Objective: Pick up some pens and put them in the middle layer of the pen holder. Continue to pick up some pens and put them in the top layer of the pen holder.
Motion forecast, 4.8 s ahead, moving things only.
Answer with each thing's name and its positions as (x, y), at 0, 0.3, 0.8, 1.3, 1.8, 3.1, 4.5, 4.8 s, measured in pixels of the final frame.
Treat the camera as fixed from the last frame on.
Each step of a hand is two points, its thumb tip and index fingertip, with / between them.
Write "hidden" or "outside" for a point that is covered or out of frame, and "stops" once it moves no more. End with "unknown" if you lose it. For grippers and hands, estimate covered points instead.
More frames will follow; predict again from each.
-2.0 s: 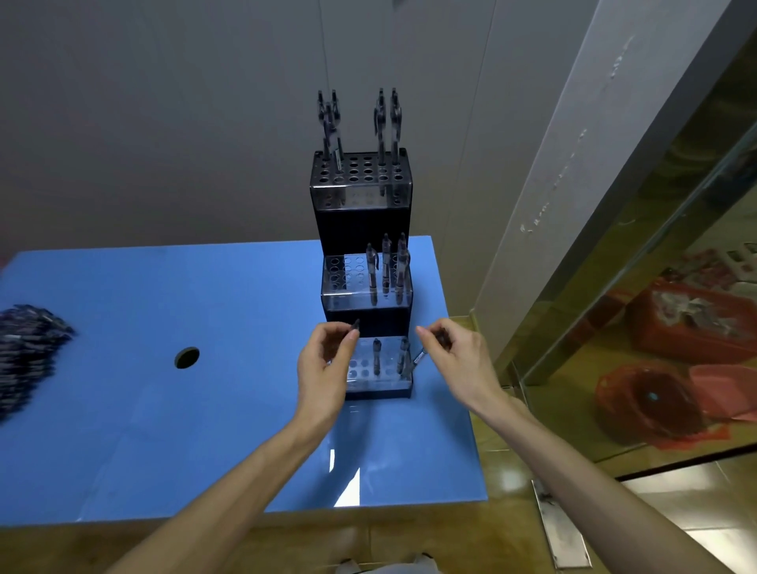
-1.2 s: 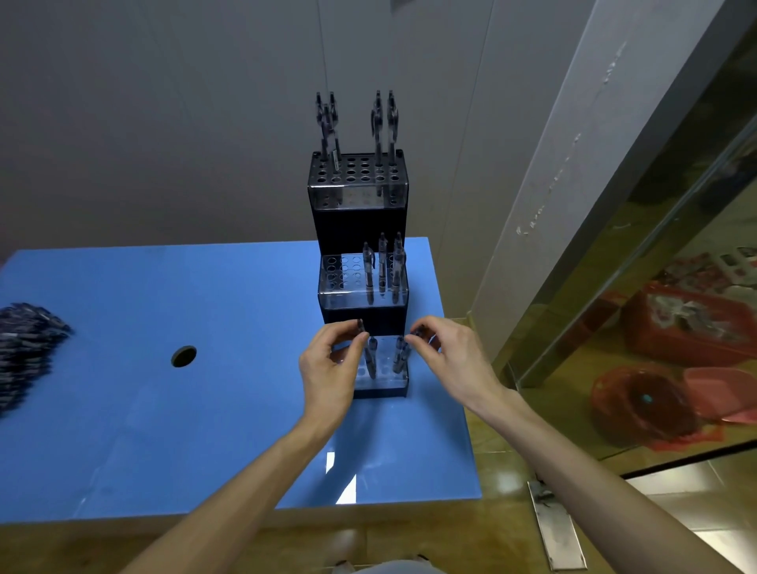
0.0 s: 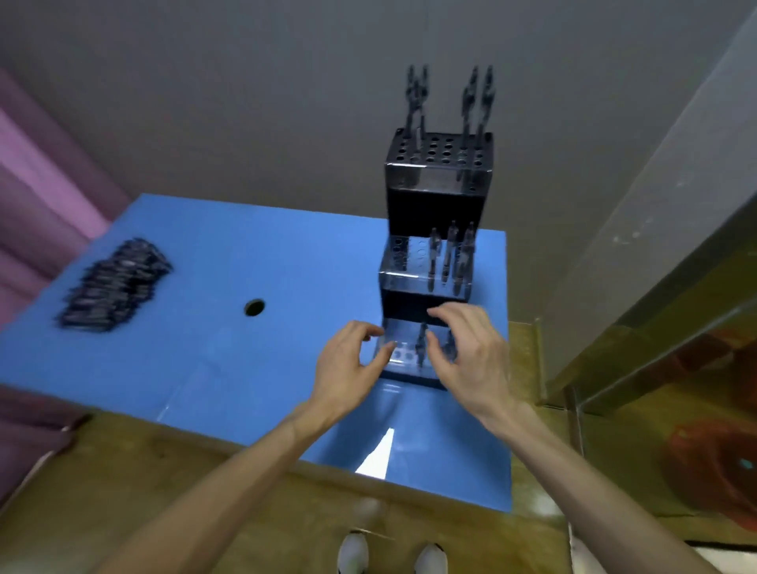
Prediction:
small bunch of black gel pens: hidden hidden hidden hidden hidden (162, 237) (183, 237) (185, 240)
left hand: (391, 343)/(380, 337) (268, 343)/(253, 321) (16, 369)/(3, 327) (21, 311)/(18, 280) (85, 246)/(91, 235) (139, 240)/(152, 221) (161, 235)/(161, 219) (168, 241)/(159, 225)
right hand: (433, 330)/(435, 310) (306, 353)/(324, 310) (89, 350)/(123, 300) (99, 285)/(123, 247) (137, 250)/(157, 252) (164, 237)/(177, 240) (180, 238)/(194, 236) (183, 246)/(195, 250)

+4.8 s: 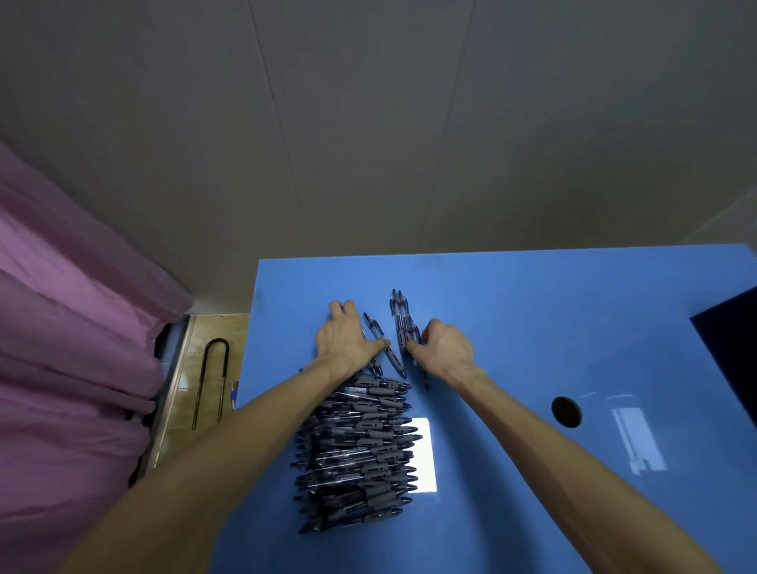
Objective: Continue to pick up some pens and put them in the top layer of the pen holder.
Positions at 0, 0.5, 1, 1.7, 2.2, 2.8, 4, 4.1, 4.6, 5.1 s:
small bunch of black gel pens: (378, 348) (383, 337) (380, 312) (391, 309) (431, 345) outside outside outside outside outside
small bunch of black gel pens: (407, 329) (409, 323) (407, 316) (459, 321) (546, 380) outside outside outside outside outside
left hand: (388, 338)/(351, 312) (390, 328)/(357, 302) (387, 327)/(370, 313) (402, 307)/(400, 305) (453, 309)/(452, 335) outside outside outside outside outside
right hand: (413, 340)/(429, 342) (407, 310)/(425, 320) (403, 318)/(419, 306) (440, 300)/(459, 327) (523, 339)/(543, 367) outside outside outside outside outside

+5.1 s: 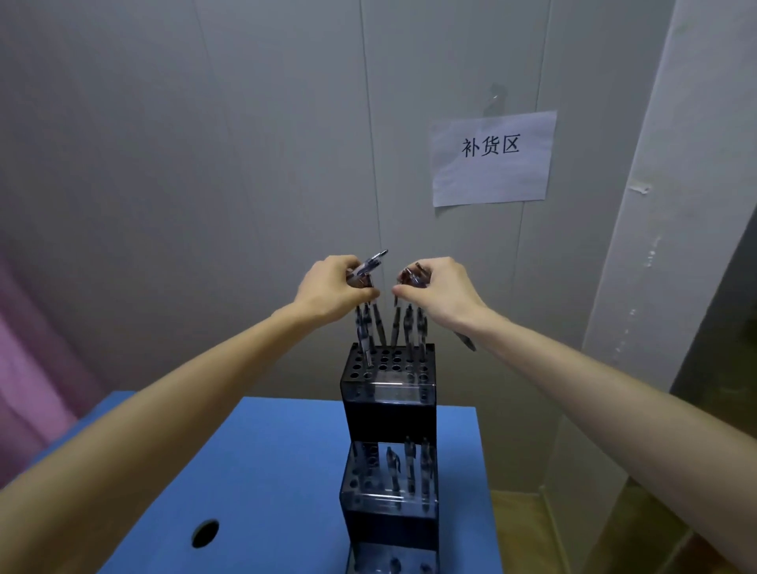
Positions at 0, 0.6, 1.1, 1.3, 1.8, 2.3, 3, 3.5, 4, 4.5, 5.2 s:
small bunch of black gel pens: (364, 278) (372, 277) (378, 297) (379, 299) (341, 261) (364, 281) (387, 296) (382, 295) (384, 297) (385, 301) (399, 311)
small bunch of black gel pens: (416, 286) (411, 290) (410, 305) (411, 305) (434, 301) (424, 307) (429, 305) (430, 303) (425, 314) (436, 324) (472, 342)
left hand: (380, 292)/(360, 287) (388, 295)/(370, 288) (385, 323)/(373, 313) (386, 324)/(371, 320) (354, 236)/(355, 265) (385, 271)/(387, 281) (414, 315)/(404, 307) (405, 313)/(396, 304) (409, 319)/(398, 311) (408, 323)/(386, 313) (423, 317)/(382, 322)
right hand: (393, 286)/(403, 290) (387, 296)/(398, 296) (393, 325)/(406, 319) (393, 321)/(411, 320) (421, 257)/(424, 298) (420, 283)/(431, 305) (420, 300)/(423, 297) (421, 298)/(424, 297) (419, 312)/(422, 309) (414, 339)/(434, 339) (452, 304)/(444, 317)

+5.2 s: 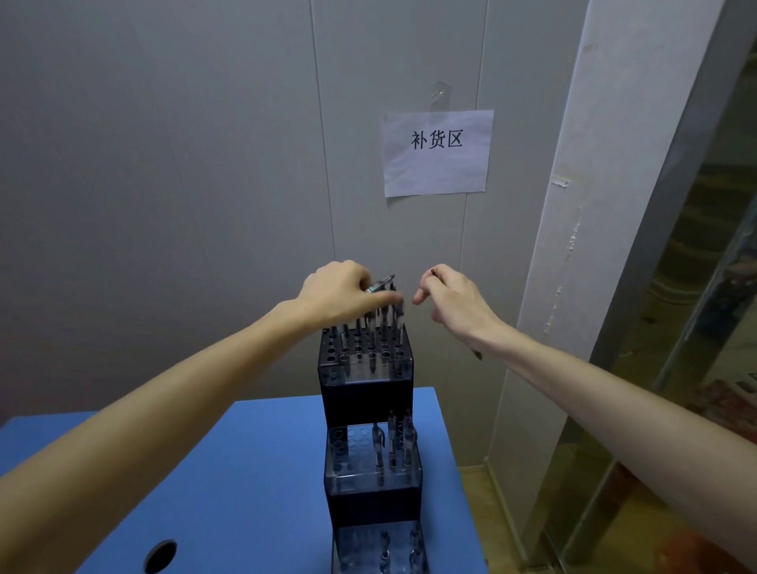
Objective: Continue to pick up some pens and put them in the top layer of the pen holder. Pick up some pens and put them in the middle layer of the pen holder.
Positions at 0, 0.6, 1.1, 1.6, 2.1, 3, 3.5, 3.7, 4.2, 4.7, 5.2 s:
small bunch of black gel pens: (376, 290) (334, 264) (330, 296) (329, 307) (331, 315) (330, 314) hidden hidden hidden hidden hidden
small bunch of black gel pens: (447, 315) (391, 294) (364, 291) (363, 298) (355, 317) (356, 319) hidden hidden hidden hidden hidden
left hand: (401, 294)/(359, 303) (339, 243)/(337, 244) (336, 284)/(334, 277) (332, 302)/(328, 302) (336, 319)/(322, 314) (337, 319)/(322, 315) (278, 344)/(255, 317) (174, 401)/(144, 376) outside outside outside
right hand: (428, 279)/(421, 293) (390, 268)/(396, 282) (353, 281)/(358, 267) (356, 284)/(362, 286) (347, 304)/(354, 298) (355, 289)/(363, 276) (295, 290)/(301, 267) (206, 336)/(218, 300) outside/(11, 443) outside outside

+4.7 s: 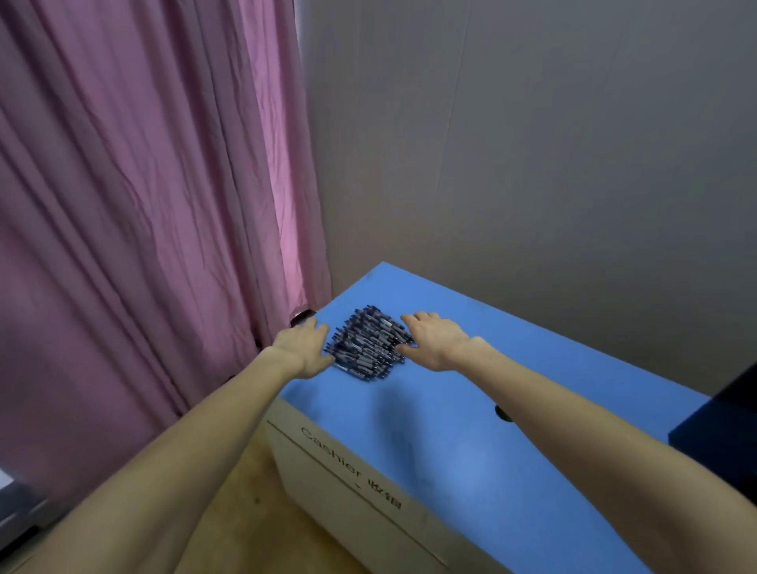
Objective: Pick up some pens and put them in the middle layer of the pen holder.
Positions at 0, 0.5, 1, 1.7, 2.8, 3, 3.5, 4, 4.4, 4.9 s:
left hand: (332, 355)/(322, 328) (326, 372)/(310, 366) (340, 348)/(321, 368) (334, 358)/(308, 369) (331, 361)/(301, 351) (330, 360)/(303, 353) (334, 364)/(306, 354) (341, 364)/(307, 347) (338, 364)/(308, 352) (339, 363)/(318, 369)
right hand: (398, 344)/(407, 321) (358, 360)/(365, 353) (351, 362)/(359, 363) (350, 362)/(358, 363) (355, 359)/(361, 354) (363, 345)/(367, 339) (346, 359)/(355, 361) (347, 380)/(359, 380) (357, 391)/(369, 383) (355, 391)/(369, 386)

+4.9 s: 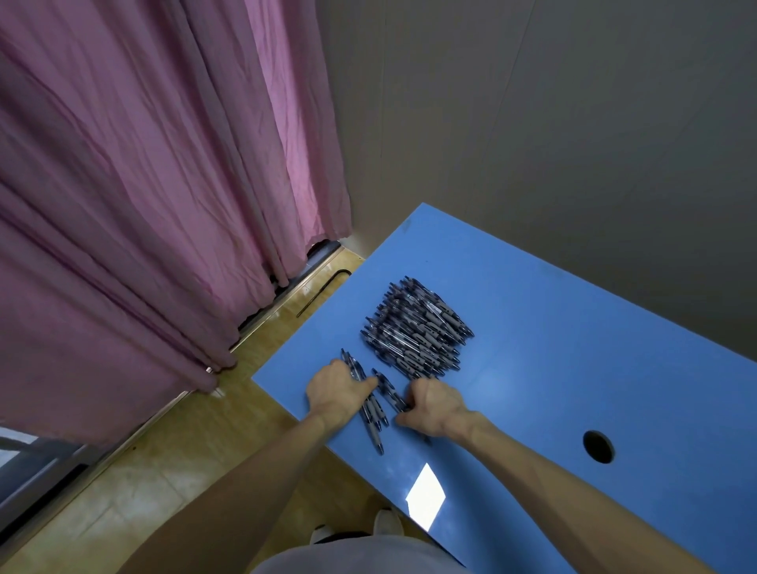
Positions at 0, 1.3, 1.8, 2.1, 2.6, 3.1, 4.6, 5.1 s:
handful of black gel pens: (365, 399) (366, 396) (371, 391) (360, 383) (343, 366) (478, 385) hidden outside
a few black gel pens: (397, 401) (407, 401) (407, 398) (414, 402) (417, 420) (574, 518) hidden hidden
left hand: (373, 374)/(347, 382) (345, 374)/(334, 391) (387, 383)/(348, 360) (372, 387)/(347, 374) (356, 362)/(341, 367) (510, 383)/(486, 409) unknown
right hand: (398, 418)/(416, 415) (405, 417)/(423, 413) (404, 411)/(422, 411) (418, 419)/(430, 414) (415, 430)/(430, 434) (547, 508)/(546, 504) unknown

